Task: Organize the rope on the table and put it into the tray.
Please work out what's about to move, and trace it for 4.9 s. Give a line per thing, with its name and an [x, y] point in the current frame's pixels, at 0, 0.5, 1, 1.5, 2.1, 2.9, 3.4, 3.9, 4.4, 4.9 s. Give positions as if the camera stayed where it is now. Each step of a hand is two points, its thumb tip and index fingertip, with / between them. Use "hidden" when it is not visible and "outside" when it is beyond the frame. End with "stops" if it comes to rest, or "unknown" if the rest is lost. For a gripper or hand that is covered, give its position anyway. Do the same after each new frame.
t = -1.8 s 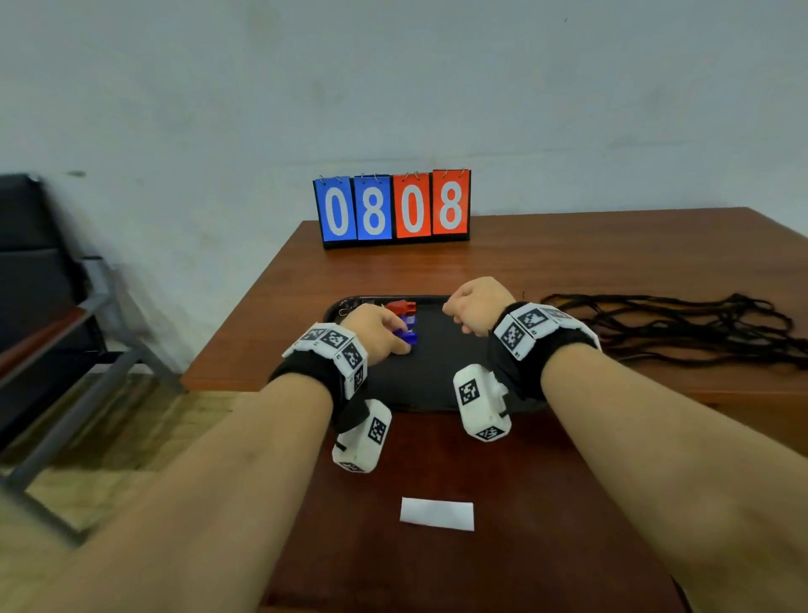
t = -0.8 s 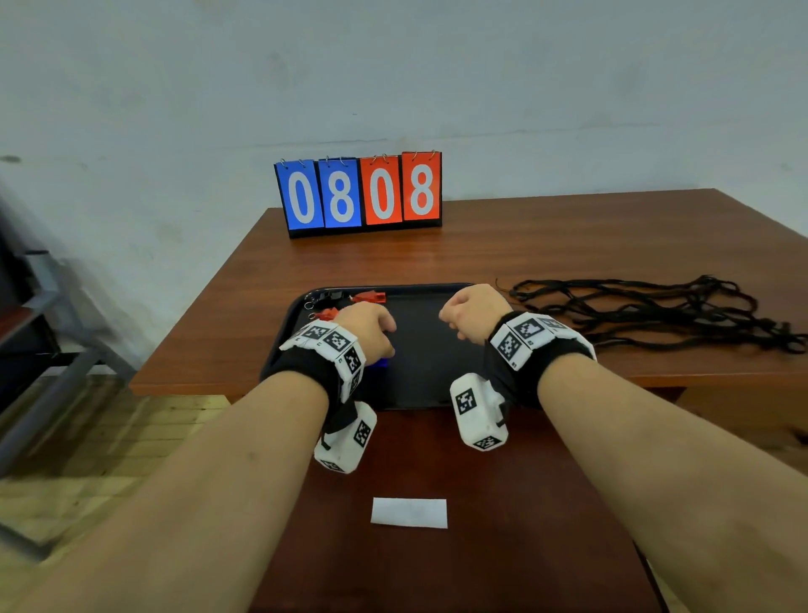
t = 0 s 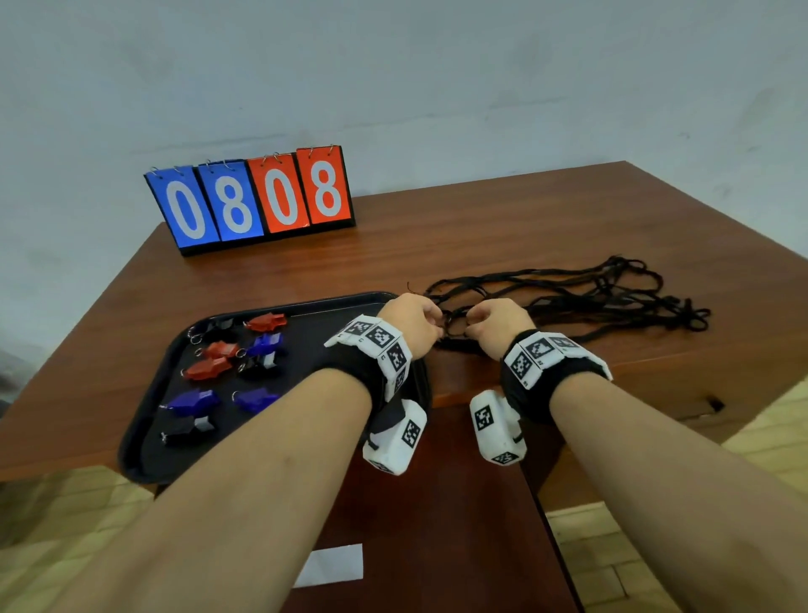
black lanyard rope: [555, 324] [458, 342] [444, 259] [357, 253] [250, 265] [339, 271] [357, 286] [355, 305] [342, 315] [342, 315]
left hand: [442, 326]/[443, 313] [441, 316]/[436, 303] [431, 243]/[437, 241] [269, 245]/[281, 234] [260, 291]/[286, 247] [302, 294]/[306, 313] [312, 295]/[325, 292] [305, 314]/[315, 312] [311, 303]/[318, 296] [465, 325]/[462, 320]
right hand: [469, 325]/[465, 317] [471, 313]/[474, 312] [448, 258]/[437, 255] [433, 252]/[430, 260] [267, 212]/[261, 215] [388, 224]/[382, 222] [407, 277]/[392, 275] [401, 292]/[399, 296] [429, 282]/[422, 289] [521, 315]/[508, 319]

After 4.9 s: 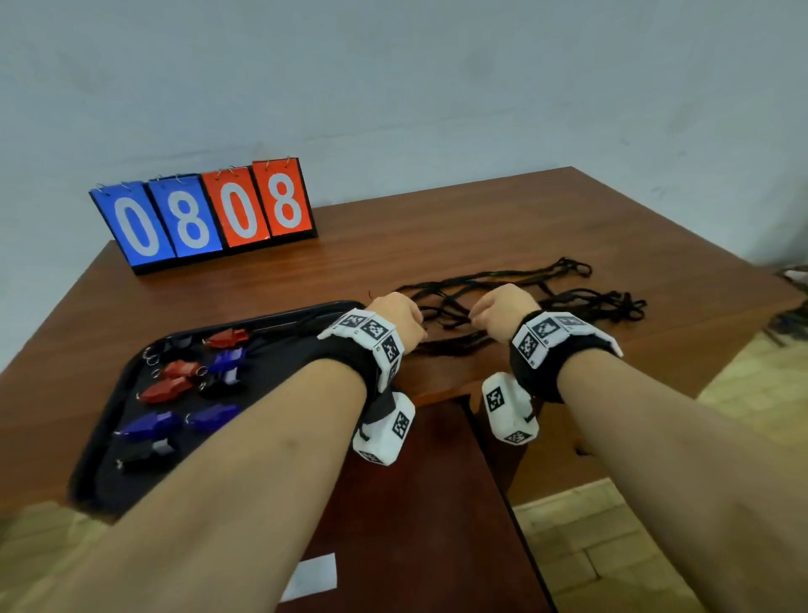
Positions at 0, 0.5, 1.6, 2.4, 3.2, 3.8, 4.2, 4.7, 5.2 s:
black lanyard rope: [452, 345] [459, 342] [434, 234] [201, 273] [198, 293] [276, 330] [292, 330] [297, 348] [297, 348]
left hand: [426, 328]/[424, 323] [431, 339]/[430, 344] [386, 243]/[390, 262] [279, 298]/[294, 287] [233, 299]/[247, 313] [260, 330]/[277, 323] [273, 339]/[280, 344] [276, 339]/[275, 338] [346, 305]/[342, 302]
right hand: [478, 316]/[467, 320] [475, 332]/[465, 329] [476, 234]/[465, 240] [246, 205]/[239, 212] [281, 246]/[285, 251] [355, 302]/[360, 295] [361, 322]/[366, 328] [360, 317]/[366, 324] [421, 307]/[415, 313]

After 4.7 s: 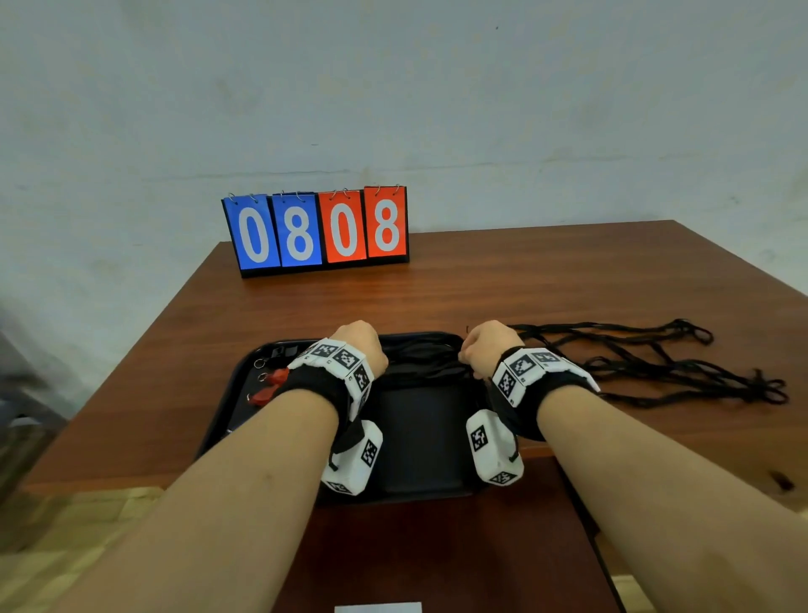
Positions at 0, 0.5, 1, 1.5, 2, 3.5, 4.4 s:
black lanyard rope: hidden [521, 393] [521, 393] [551, 368] [551, 347] [412, 321] [415, 327]
left hand: [378, 362]/[375, 361] [461, 340]/[454, 337] [541, 370]/[537, 367] [575, 403]/[566, 353] [571, 394]/[580, 371] [430, 357]/[435, 353] [400, 355]/[414, 371]
right hand: [465, 353]/[466, 361] [538, 354]/[527, 359] [606, 394]/[590, 392] [597, 373]/[590, 374] [599, 352]/[582, 337] [407, 266]/[402, 287] [442, 298]/[424, 294]

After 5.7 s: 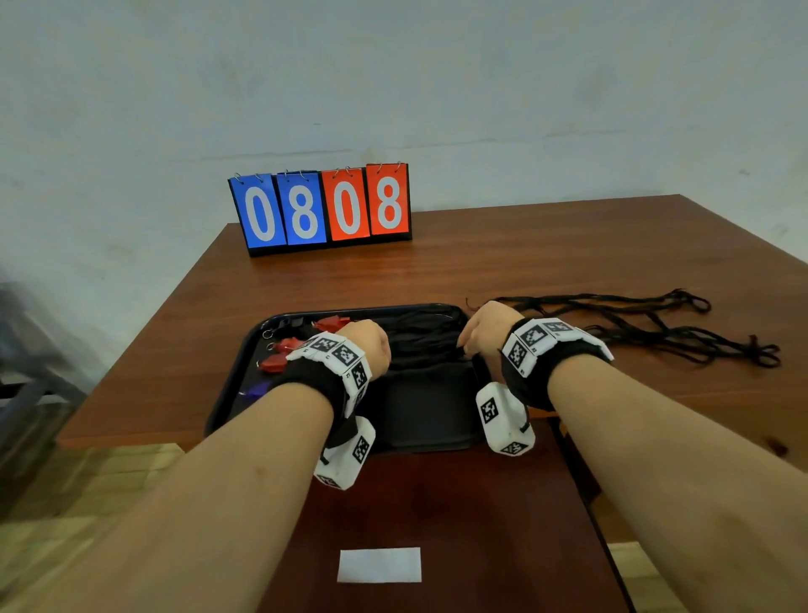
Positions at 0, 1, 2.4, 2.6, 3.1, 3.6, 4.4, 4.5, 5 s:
black lanyard rope: hidden hidden [575, 344] [575, 344] [564, 334] [519, 265] [301, 278] [301, 276] [341, 282]
left hand: [383, 360]/[385, 359] [441, 328]/[447, 326] [563, 358]/[552, 346] [567, 360]/[560, 361] [543, 324]/[539, 335] [458, 295]/[454, 294] [320, 319]/[316, 334] [312, 323]/[306, 330] [379, 325]/[371, 278]
right hand: [469, 348]/[460, 346] [540, 331]/[537, 346] [581, 357]/[575, 318] [592, 357]/[581, 318] [577, 351]/[570, 342] [558, 242]/[543, 246] [343, 221]/[327, 219] [360, 223]/[334, 223] [372, 223]/[362, 218]

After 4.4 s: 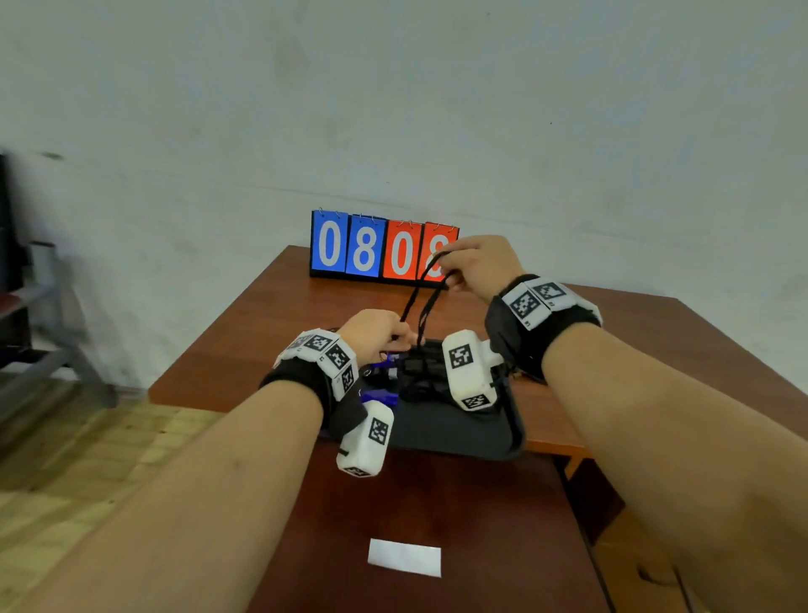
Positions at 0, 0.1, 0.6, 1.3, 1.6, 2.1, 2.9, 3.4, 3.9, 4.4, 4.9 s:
black lanyard rope: [425, 293] [429, 291] [455, 301] [485, 315] [497, 318] [486, 363] [485, 400] [505, 403] stops
black lanyard rope: hidden hidden hidden hidden hidden hidden [657, 394] [657, 394] [657, 394] [657, 394] [620, 366]
left hand: [407, 330]/[406, 339] [402, 332]/[403, 334] [455, 342]/[445, 308] [470, 308]/[481, 340] [453, 319]/[460, 342] [420, 362]/[422, 377] [413, 400]/[409, 395] [430, 377]/[428, 382] [579, 378]/[573, 386] [540, 367]/[545, 371] [542, 373]/[545, 356]
right hand: [445, 261]/[434, 257] [457, 265]/[439, 262] [466, 267]/[454, 262] [494, 280]/[481, 272] [519, 296]/[507, 281] [503, 359]/[505, 353] [496, 410]/[508, 413] [519, 382]/[513, 389] [620, 405]/[615, 392] [582, 395]/[570, 378] [577, 390]/[570, 392]

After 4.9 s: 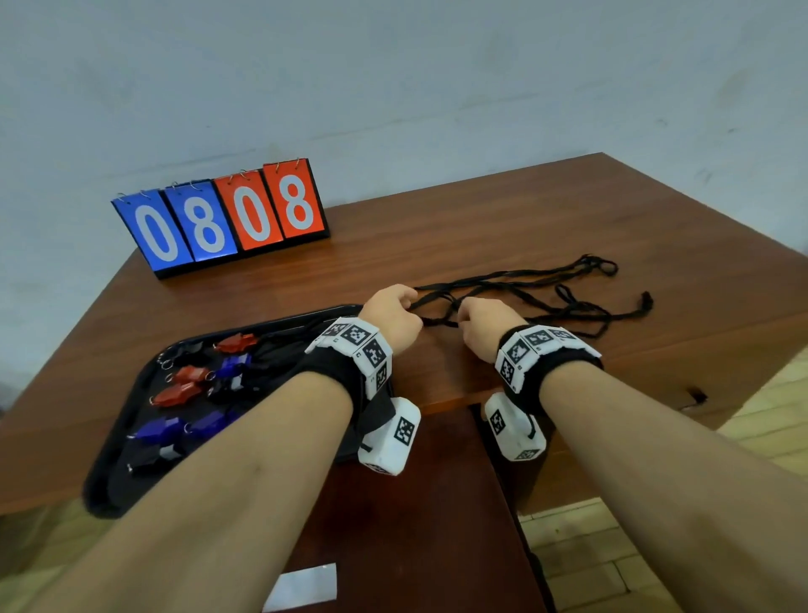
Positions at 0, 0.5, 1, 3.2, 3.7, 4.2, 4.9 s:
black lanyard rope: [438, 316] [478, 294] [276, 267] [296, 448] [332, 437] hidden hidden
black lanyard rope: hidden hidden hidden [472, 358] [472, 358] [472, 358] [441, 277]
left hand: [414, 321]/[419, 295] [446, 282]/[456, 308] [309, 285]/[324, 302] [246, 432]/[250, 422] [332, 332]/[334, 355] [432, 318]/[431, 304] [454, 295]/[442, 261]
right hand: [464, 324]/[459, 327] [477, 284]/[462, 280] [375, 209]/[361, 212] [363, 401]/[367, 387] [430, 337]/[424, 344] [493, 343]/[492, 307] [440, 247]/[439, 268]

